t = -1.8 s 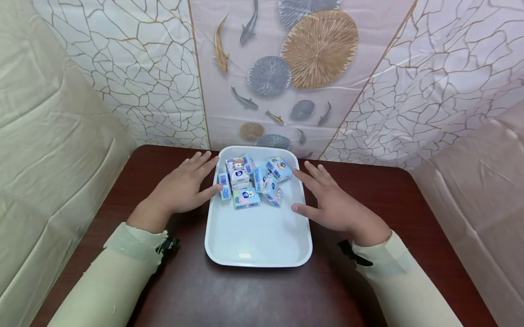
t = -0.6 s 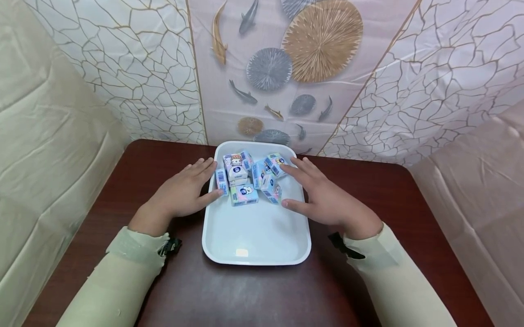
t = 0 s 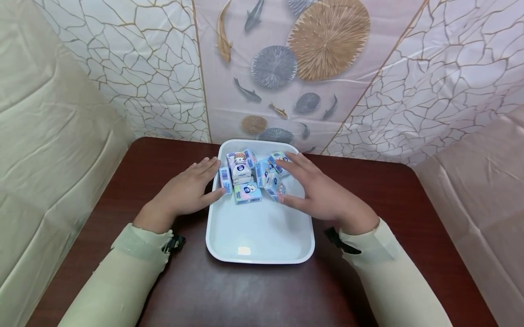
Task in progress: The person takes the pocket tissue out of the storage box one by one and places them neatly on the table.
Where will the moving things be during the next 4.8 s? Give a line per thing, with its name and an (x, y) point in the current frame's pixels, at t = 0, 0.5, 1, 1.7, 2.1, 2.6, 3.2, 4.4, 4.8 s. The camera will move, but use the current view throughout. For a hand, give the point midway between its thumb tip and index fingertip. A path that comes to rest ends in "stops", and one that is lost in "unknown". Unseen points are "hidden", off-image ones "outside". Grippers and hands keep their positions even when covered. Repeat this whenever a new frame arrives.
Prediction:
purple and white tissue pack: (239, 164) (239, 164) (239, 164) (239, 164) (239, 164) (238, 163) (242, 164) (256, 166) (265, 170)
right hand: (281, 180) (272, 176) (259, 172) (247, 164) (246, 162) (242, 163) (246, 164) (261, 166) (269, 169)

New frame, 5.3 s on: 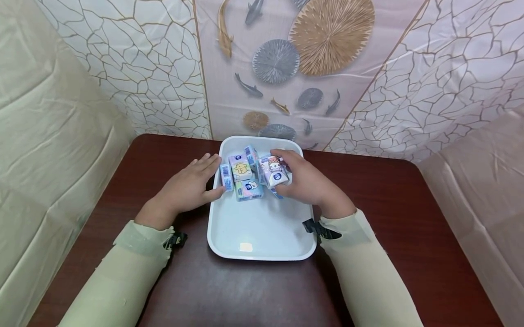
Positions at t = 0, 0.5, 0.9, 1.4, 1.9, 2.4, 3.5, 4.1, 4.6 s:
purple and white tissue pack: (275, 171) (284, 173) (294, 174) (307, 177) (316, 179) (321, 181) (321, 188) stops
right hand: (278, 169) (287, 171) (298, 172) (310, 175) (321, 177) (326, 179) (326, 187) stops

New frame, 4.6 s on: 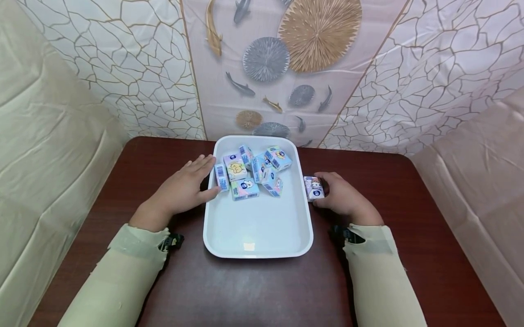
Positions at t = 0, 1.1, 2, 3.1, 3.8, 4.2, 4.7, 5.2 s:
right hand: (319, 187) (318, 187) (317, 185) (309, 174) (289, 173) (284, 172) (280, 173) (276, 176)

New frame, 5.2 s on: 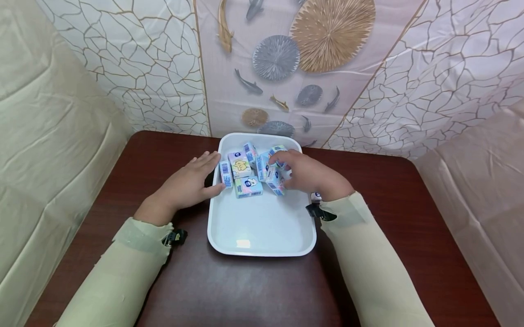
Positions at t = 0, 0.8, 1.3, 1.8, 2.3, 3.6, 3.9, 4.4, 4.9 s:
blue and pink tissue pack: (276, 181) (275, 180) (273, 180) (273, 181) (273, 181) (282, 179) (287, 180) (296, 180) (308, 179)
right hand: (280, 175) (277, 180) (275, 179) (275, 180) (274, 180) (286, 173) (291, 173) (301, 173) (312, 172)

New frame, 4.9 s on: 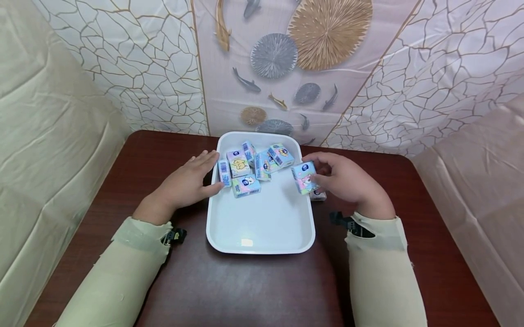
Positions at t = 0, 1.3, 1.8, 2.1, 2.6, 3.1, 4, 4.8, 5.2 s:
blue and pink tissue pack: (306, 177) (329, 182) (335, 184) (336, 186) (333, 187) stops
right hand: (310, 171) (335, 174) (342, 177) (342, 178) (339, 181) (339, 181) (337, 181) (337, 176) (334, 171)

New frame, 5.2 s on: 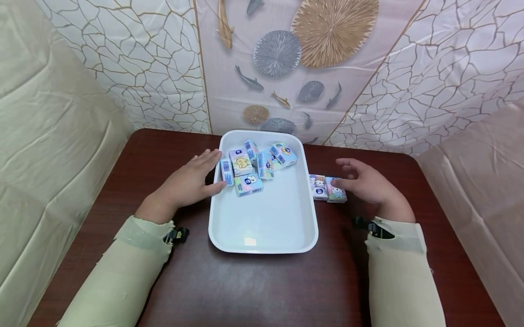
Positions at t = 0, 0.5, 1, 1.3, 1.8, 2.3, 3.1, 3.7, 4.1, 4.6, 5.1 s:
right hand: (337, 170) (333, 166) (322, 166) (313, 166) (297, 164) (284, 164) (275, 164) (271, 164) (270, 164) (270, 166) (269, 169)

